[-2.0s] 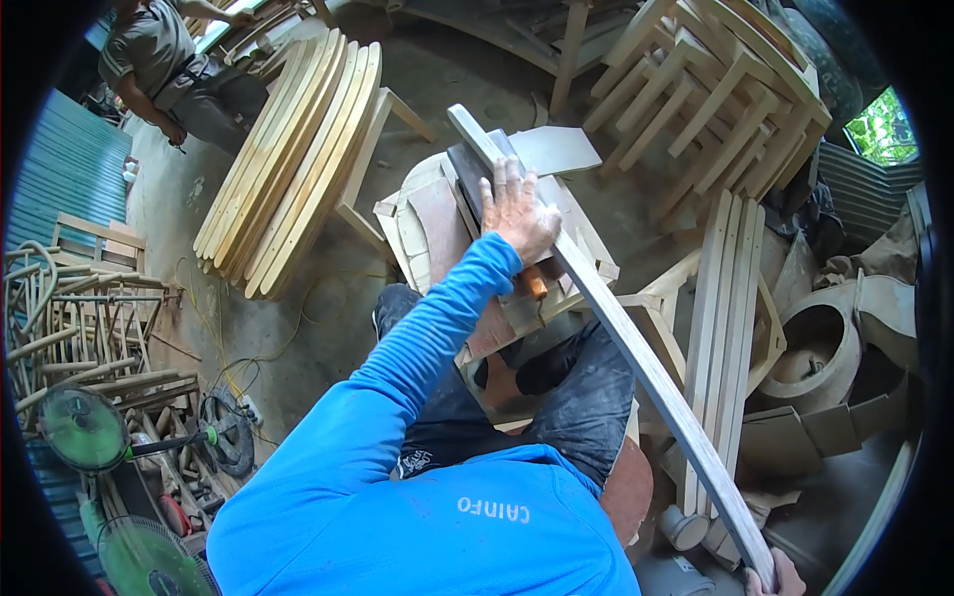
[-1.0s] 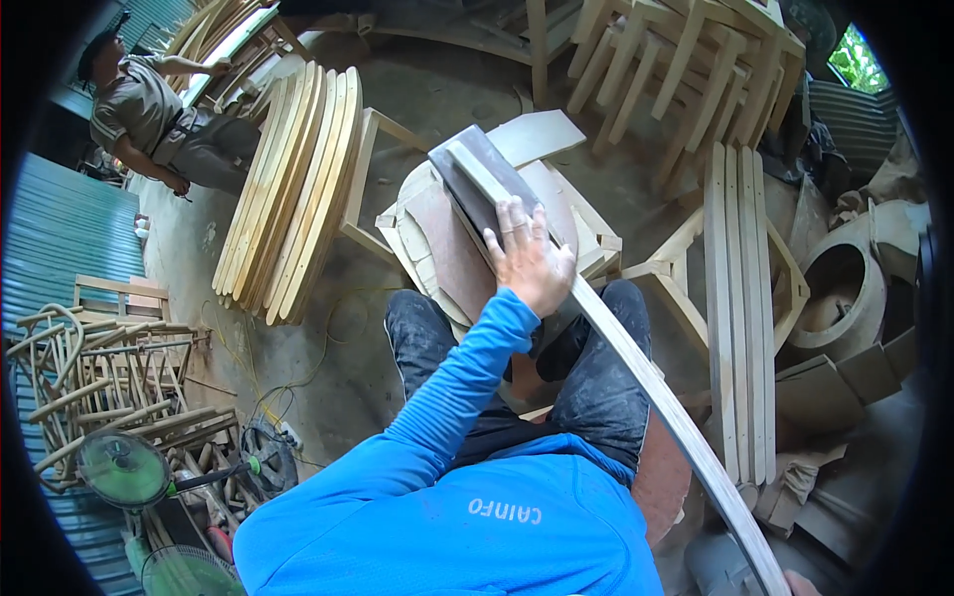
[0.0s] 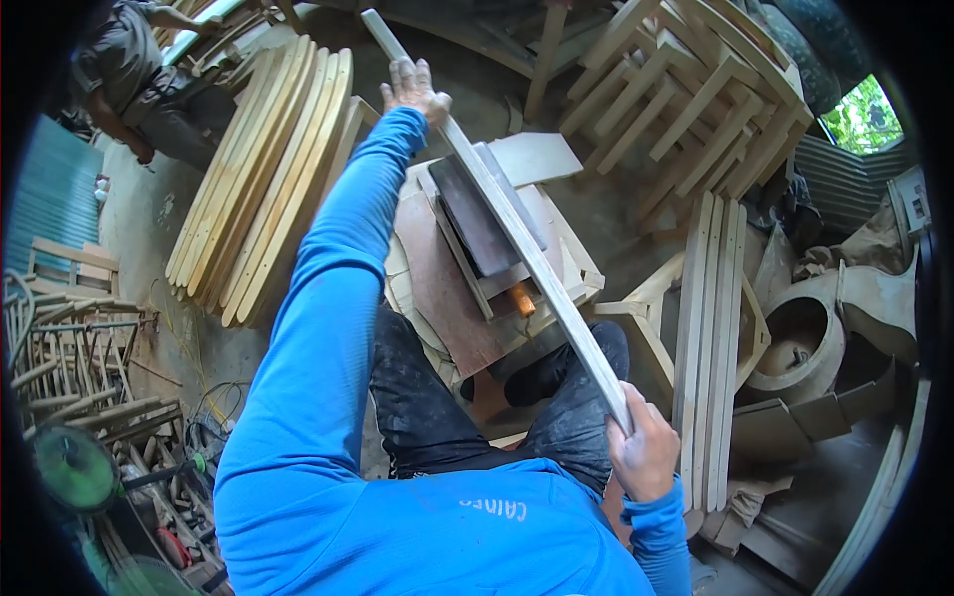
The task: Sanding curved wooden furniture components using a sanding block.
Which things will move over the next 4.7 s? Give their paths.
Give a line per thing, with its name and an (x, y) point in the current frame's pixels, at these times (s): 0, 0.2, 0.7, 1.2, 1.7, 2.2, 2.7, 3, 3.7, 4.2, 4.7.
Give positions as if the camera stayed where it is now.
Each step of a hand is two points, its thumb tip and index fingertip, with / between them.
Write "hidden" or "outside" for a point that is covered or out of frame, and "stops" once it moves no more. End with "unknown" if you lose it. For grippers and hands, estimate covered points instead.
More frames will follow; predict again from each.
curved wooden slat: (504, 212) (521, 250) (550, 292) (480, 171) (454, 137) (518, 277) (445, 132) (441, 142) (467, 183) (437, 113) (378, 60)
left hand: (440, 95)/(417, 59) (481, 153)/(450, 106) (525, 221)/(495, 172) (455, 103)/(434, 67) (451, 108)/(420, 74) (527, 264)/(481, 215) (460, 125)/(426, 89) (470, 156)/(427, 114) (474, 165)/(435, 122) (437, 86)/(400, 54) (377, 44)/(377, 47)
right hand: (614, 420)/(627, 384) (623, 464)/(633, 429) (667, 527)/(678, 491) (591, 383)/(599, 346) (548, 320)/(555, 278) (628, 491)/(631, 455) (555, 333)/(561, 288) (560, 358)/(570, 316) (557, 378)/(565, 339) (506, 266)/(513, 225) (443, 169)/(450, 145)

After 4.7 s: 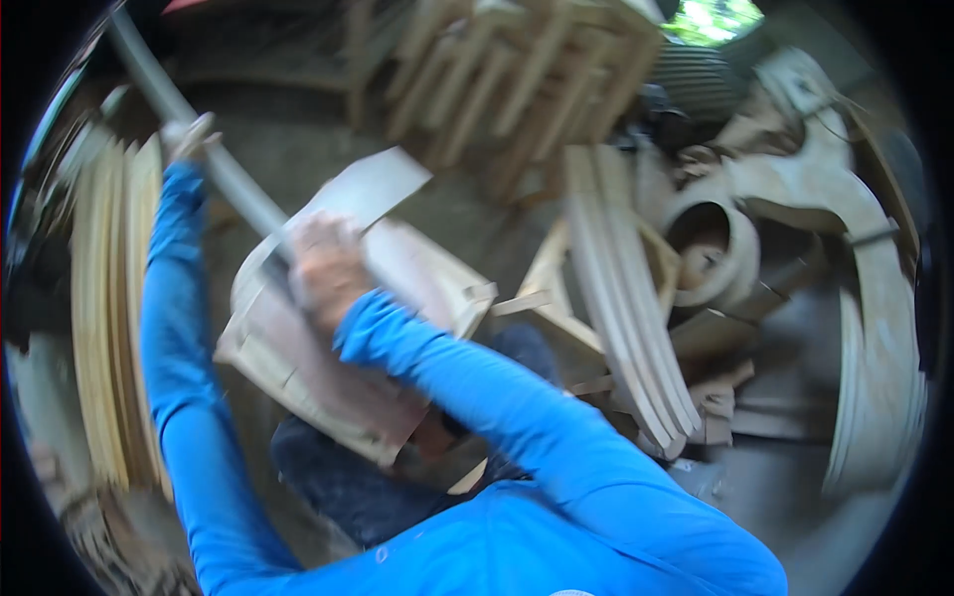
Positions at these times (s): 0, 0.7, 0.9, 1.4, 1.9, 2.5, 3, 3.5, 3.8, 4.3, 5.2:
curved wooden slat: (201, 142) (268, 166) (337, 221) (437, 370) (333, 249) (261, 176) (209, 144) (296, 197) (390, 293) (581, 434) (330, 258)
left hand: (202, 115)/(204, 116) (283, 162)/(239, 144) (339, 194)/(291, 166) (481, 367)/(417, 333) (352, 229)/(296, 188) (267, 139)/(210, 116) (213, 113)/(163, 99) (311, 175)/(265, 144) (430, 284)/(371, 239) (552, 373)/(497, 328) (295, 167)/(261, 126)
right hand: (304, 257)/(303, 224) (399, 323)/(397, 285) (479, 385)/(476, 354) (624, 507)/(617, 481) (495, 401)/(481, 362) (370, 292)/(358, 249) (302, 244)/(297, 199) (432, 333)/(423, 296) (565, 438)/(556, 402) (754, 539)/(757, 515) (525, 425)/(519, 393)

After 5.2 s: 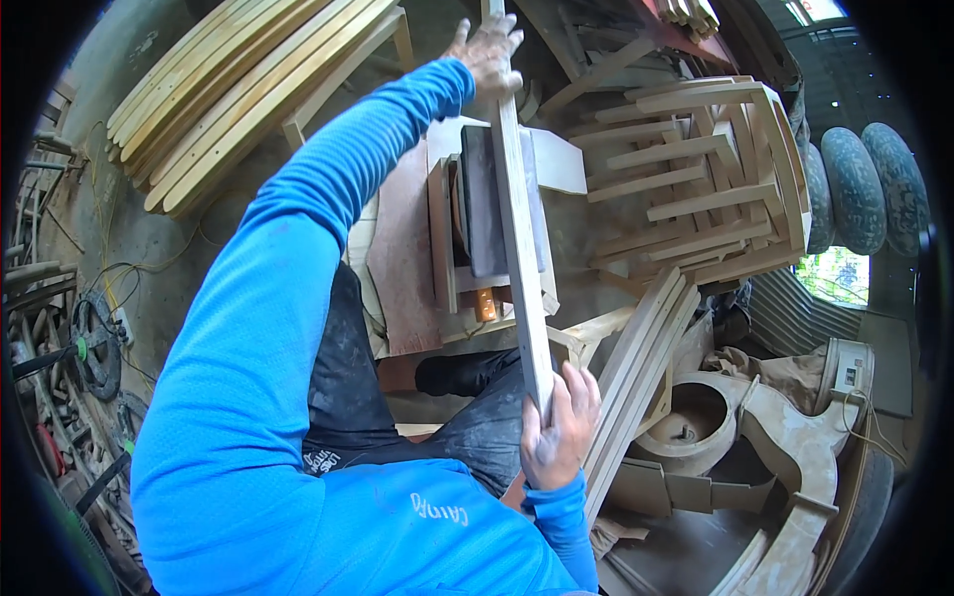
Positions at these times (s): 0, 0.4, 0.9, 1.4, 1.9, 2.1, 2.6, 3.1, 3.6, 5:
curved wooden slat: (510, 164) (511, 84) (517, 12) (781, 28) (814, 386) (811, 336) (785, 312) (588, 297) (579, 310) (580, 310)
left hand: (521, 81)/(527, 31) (524, 5)/outside outside (748, 54)/(766, 13) (778, 344)/(822, 338) (769, 324)/(813, 293) (696, 247)/(687, 216) (571, 251)/(581, 229) (587, 325)/(587, 263) (455, 370)/(446, 365)
right hand: (535, 406)/(556, 377) (518, 291)/(543, 262) (501, 149)/(534, 126) (528, 152)/(581, 114) unknown

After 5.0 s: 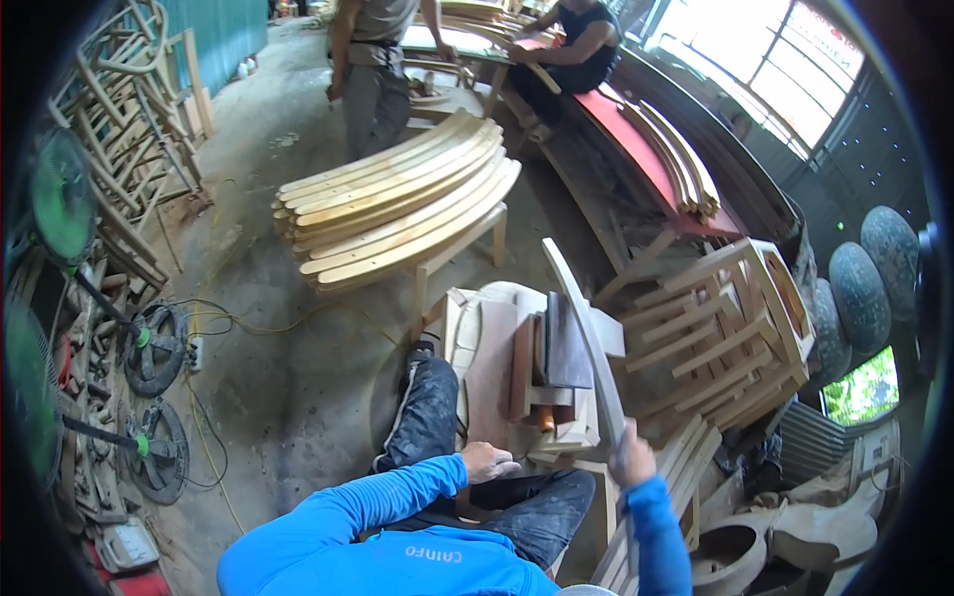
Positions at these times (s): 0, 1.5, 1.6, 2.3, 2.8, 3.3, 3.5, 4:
curved wooden slat: (614, 417) (607, 330) (605, 365) (657, 494) (635, 434) (612, 346) (609, 400) (655, 463)
left hand: (515, 465)/(506, 465) (493, 440)/(495, 444) (504, 442)/(507, 444) (644, 486)/(659, 479) (617, 417)/(630, 406) (616, 376)/(620, 330) (616, 374)/(605, 363) (654, 425)/(642, 424)
right hand: (614, 448)/(627, 422) (609, 347)/(606, 318) (609, 382)/(604, 344) outside (754, 555)/(751, 560) (663, 385)/(673, 390) (693, 489)/(699, 489) (771, 586)/(770, 585)

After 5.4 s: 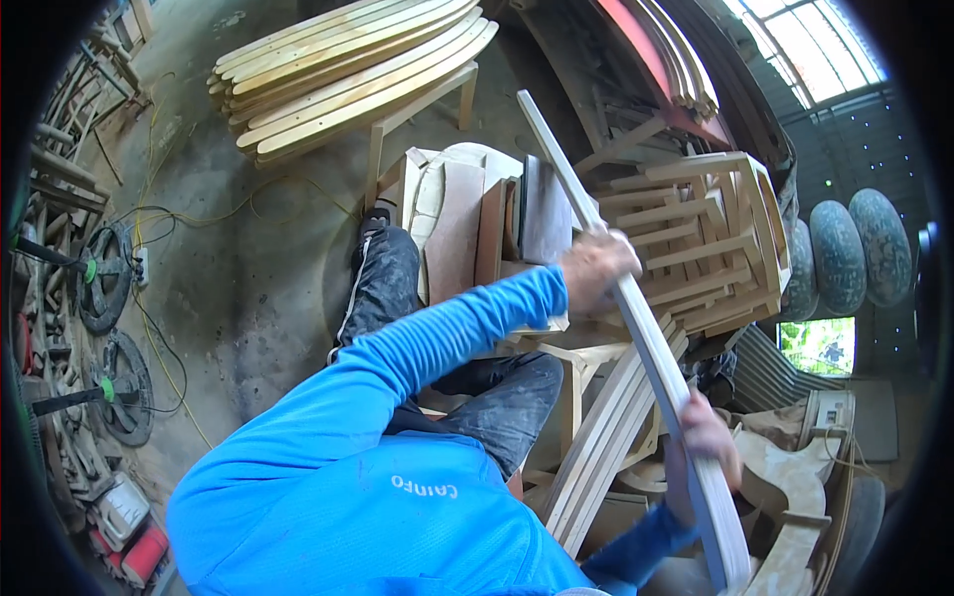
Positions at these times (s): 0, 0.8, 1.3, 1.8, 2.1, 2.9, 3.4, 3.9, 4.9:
curved wooden slat: (638, 313) (630, 350) (680, 370) (615, 350) (611, 388) (579, 212) (605, 344) (806, 293) (580, 241)
left hand: (616, 297)/(632, 271) (588, 300)/(634, 267) (653, 341)/(667, 328) (587, 272)/(604, 271) (603, 345)/(623, 343) (524, 291)/(531, 245) (634, 360)/(611, 336) (750, 341)/(765, 279) (365, 231)/(389, 198)
right hand: (675, 435)/(689, 450) (653, 507)/(662, 520) outside (638, 478)/(640, 455) (579, 541)/(605, 496) (572, 260)/(601, 222) (581, 502)/(608, 483) (626, 453)/(688, 457) (564, 429)/(573, 427)

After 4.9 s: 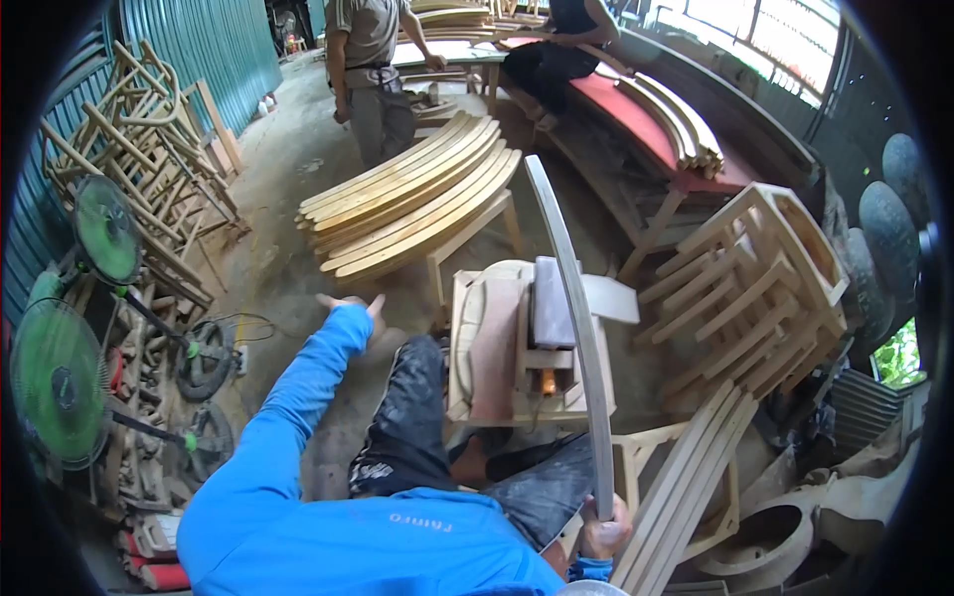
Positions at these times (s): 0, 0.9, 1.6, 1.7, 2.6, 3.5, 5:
curved wooden slat: (581, 320) (609, 297) hidden hidden (629, 380) (593, 299) (594, 297)
right hand: (587, 497)/(601, 498) (602, 468)/(611, 467) (676, 174)/(700, 159) (653, 187)/(676, 168) (587, 542)/(593, 537) (587, 306)/(596, 301) (595, 307)/(598, 290)

